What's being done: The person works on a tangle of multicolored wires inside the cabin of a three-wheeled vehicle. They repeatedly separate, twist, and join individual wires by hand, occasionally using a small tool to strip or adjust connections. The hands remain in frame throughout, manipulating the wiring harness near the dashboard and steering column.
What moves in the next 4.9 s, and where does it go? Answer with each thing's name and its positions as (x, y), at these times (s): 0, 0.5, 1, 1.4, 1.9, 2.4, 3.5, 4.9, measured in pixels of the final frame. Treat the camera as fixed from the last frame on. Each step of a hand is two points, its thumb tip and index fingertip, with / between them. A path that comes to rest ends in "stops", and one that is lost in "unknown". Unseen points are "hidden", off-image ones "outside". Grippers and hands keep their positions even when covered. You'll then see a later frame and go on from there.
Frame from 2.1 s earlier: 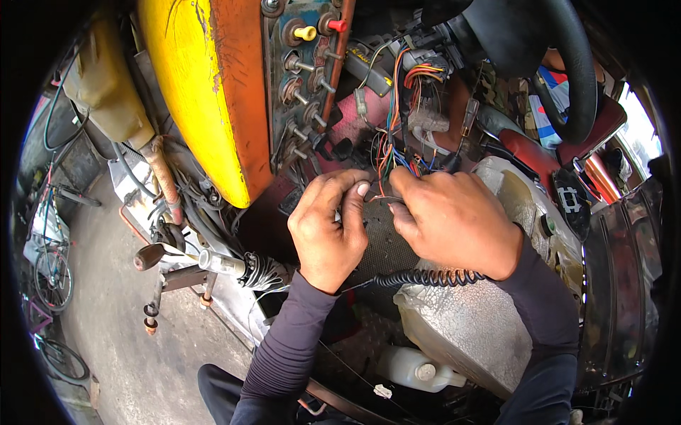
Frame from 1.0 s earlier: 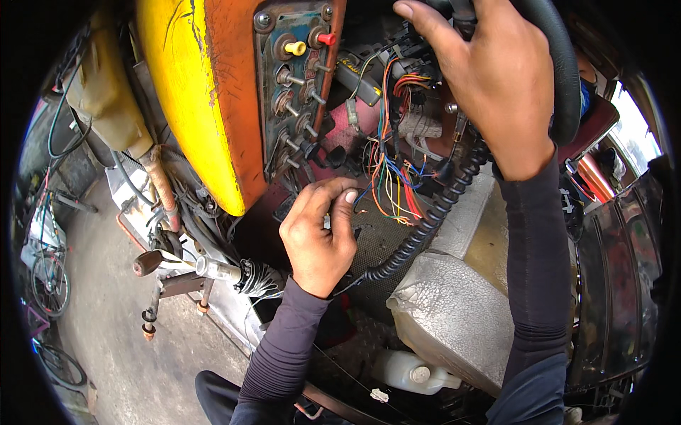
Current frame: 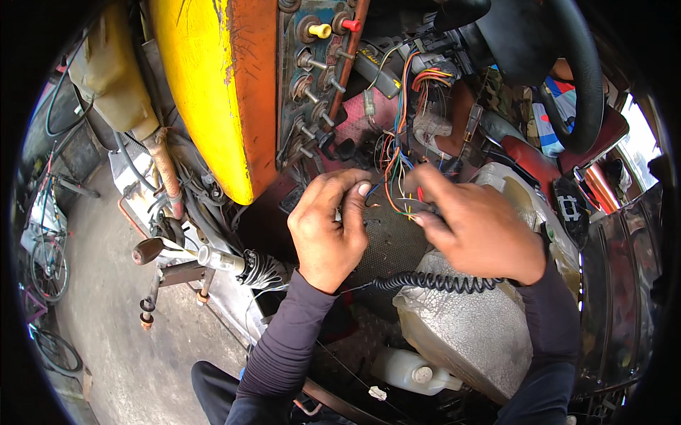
multicolored wire bundle: (398, 166) (401, 170) (401, 168) (404, 166) (413, 161) (409, 161) (410, 161) (405, 166)
test probe with black coiled cord: (445, 283) (452, 281) (452, 281) (457, 282) (481, 280) (479, 280) (466, 293) (468, 282)
left hand: (357, 188)/(361, 178) (356, 186)/(357, 177) (356, 186)/(359, 178) (353, 188)/(354, 180) (344, 185)/(345, 179) (343, 185)/(344, 181) (350, 191)/(353, 183) (349, 190)/(352, 183)
right hand: (428, 221)/(421, 190) (445, 230)/(440, 205) (438, 232)/(434, 204) (436, 232)/(432, 203) (437, 232)/(433, 205) (431, 233)/(427, 205) (397, 232)/(390, 205) (440, 235)/(430, 208)

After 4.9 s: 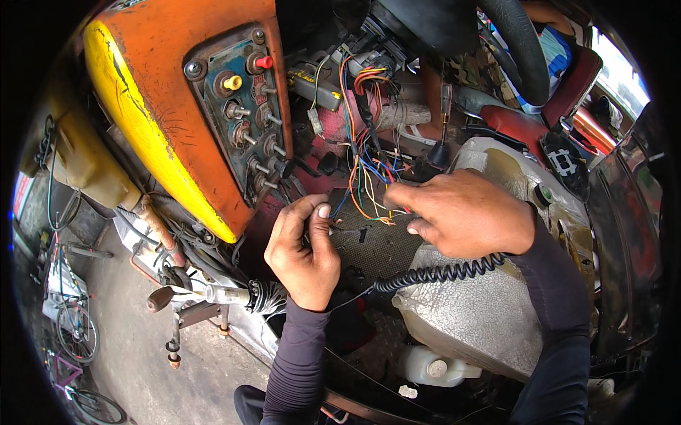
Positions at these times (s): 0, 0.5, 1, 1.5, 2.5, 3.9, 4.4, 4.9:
multicolored wire bundle: (366, 172) (366, 172) (367, 170) (366, 167) (367, 170) (352, 142) stops
test probe with black coiled cord: (447, 273) (447, 273) (446, 273) (475, 267) (439, 271) stops
left hand: (319, 208)/(320, 201) (319, 208)/(319, 200) (319, 208)/(320, 200) (322, 209)/(320, 201) (322, 209)/(321, 201) (337, 203)/(323, 177) (338, 199)/(348, 191) (341, 196)/(349, 189)
right hand: (418, 230)/(401, 206) (416, 229)/(397, 203) (416, 228)/(397, 204) (503, 202)/(501, 185) (396, 279)/(358, 233) (354, 202)/(338, 190) (350, 191)/(343, 179) (358, 187)/(344, 177)

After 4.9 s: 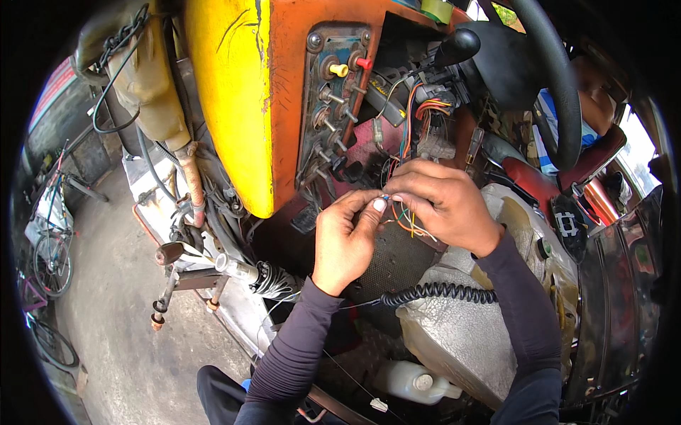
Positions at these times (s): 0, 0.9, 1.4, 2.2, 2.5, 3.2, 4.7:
multicolored wire bundle: (402, 161) (400, 166) (400, 165) (398, 167) (401, 172) (399, 179) (398, 179)
thin gray wire: (281, 304) (298, 303) (297, 303) (281, 291) (286, 287) (311, 286) (308, 282)
left hand: (380, 202)/(386, 198) (382, 197)/(388, 197) (382, 188)/(390, 188) (391, 199)/(399, 197) (389, 197)/(395, 198) (400, 210)/(402, 202) (385, 201)/(389, 196)
right hand: (402, 199)/(392, 186) (394, 198)/(395, 196) (403, 185)/(401, 184) (409, 196)/(400, 185) (422, 203)/(401, 184) (415, 198)/(419, 213) (413, 200)/(409, 192)

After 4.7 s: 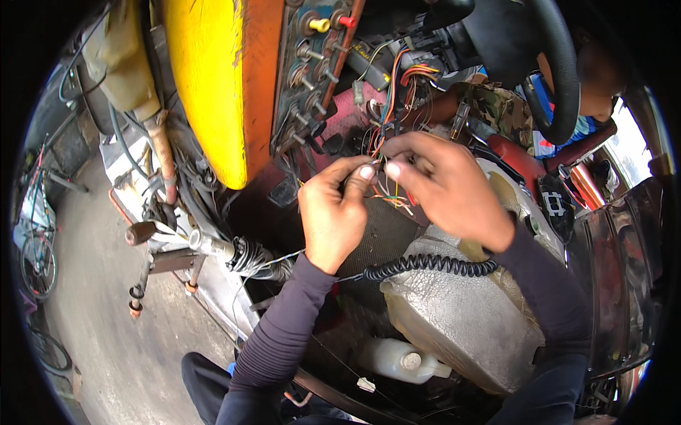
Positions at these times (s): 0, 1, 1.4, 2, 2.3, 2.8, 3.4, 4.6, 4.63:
multicolored wire bundle: (381, 147) (386, 160) (386, 151) (385, 156) (387, 158) (390, 158) (389, 156) (390, 164) (390, 164)
thin gray wire: (285, 257) (298, 237) (302, 230) (305, 226) (305, 227) (312, 227) (327, 235) stops
left hand: (366, 169)/(371, 164) (349, 229)/(347, 209) (345, 194)/(355, 191) (352, 194)/(360, 194) (357, 194)/(364, 195) (374, 193)/(380, 189) (385, 197)/(390, 191) (389, 204)/(397, 205) (389, 204)/(397, 205)
right hand: (398, 165)/(393, 158) (409, 220)/(410, 210) (477, 226)/(491, 211) (508, 233)/(510, 210) (491, 223)/(480, 209) (435, 219)/(434, 214) (409, 204)/(407, 205) (416, 211)/(425, 213) (414, 213)/(422, 214)

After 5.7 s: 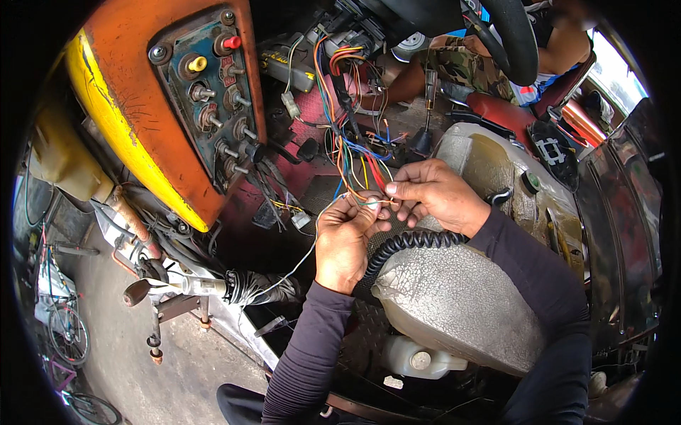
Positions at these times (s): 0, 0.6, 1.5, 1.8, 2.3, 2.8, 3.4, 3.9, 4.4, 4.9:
left hand: (373, 201)/(378, 195) (363, 200)/(371, 194) (361, 200)/(373, 197) (359, 204)/(372, 193) (370, 198)/(375, 201) (375, 199)/(380, 200) (370, 195)/(374, 202) (374, 198)/(377, 201) (373, 194)/(376, 197) (380, 196)/(384, 198)
right hand: (389, 184)/(386, 197) (399, 181)/(396, 185) (386, 202)/(382, 202) (388, 200)/(386, 198) (388, 207)/(382, 205) (391, 208)/(391, 185) (398, 209)/(387, 192) (398, 209)/(392, 198) (404, 196)/(399, 181) (398, 200)/(398, 202)

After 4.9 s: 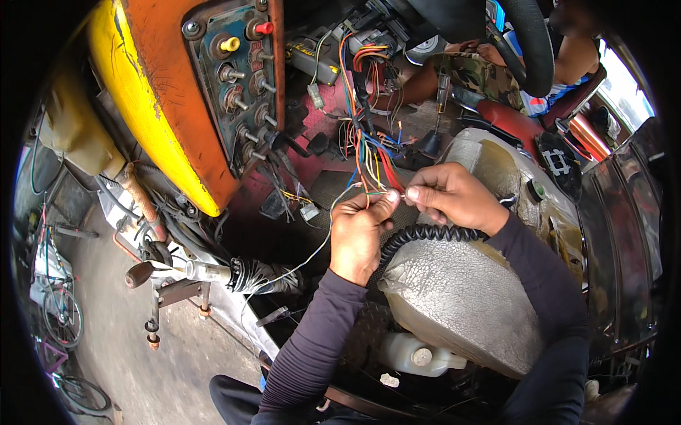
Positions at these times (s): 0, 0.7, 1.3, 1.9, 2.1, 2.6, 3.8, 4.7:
test probe with black coiled cord: (428, 232) (428, 232) (449, 230) (457, 241) (452, 253) (426, 284) (387, 173) (437, 266)
left hand: (392, 193)/(395, 195) (384, 190)/(392, 190) (360, 201)/(366, 199) (348, 201)/(357, 205) (352, 198)/(361, 206) (358, 201)/(369, 202) (360, 190)/(373, 192) (364, 197)/(375, 202)
right hand: (410, 197)/(409, 199) (421, 188)/(419, 183) (502, 212)/(503, 199) (511, 200)/(518, 190) (499, 202)/(505, 161) (394, 200)/(399, 195) outside (408, 212)/(391, 185)

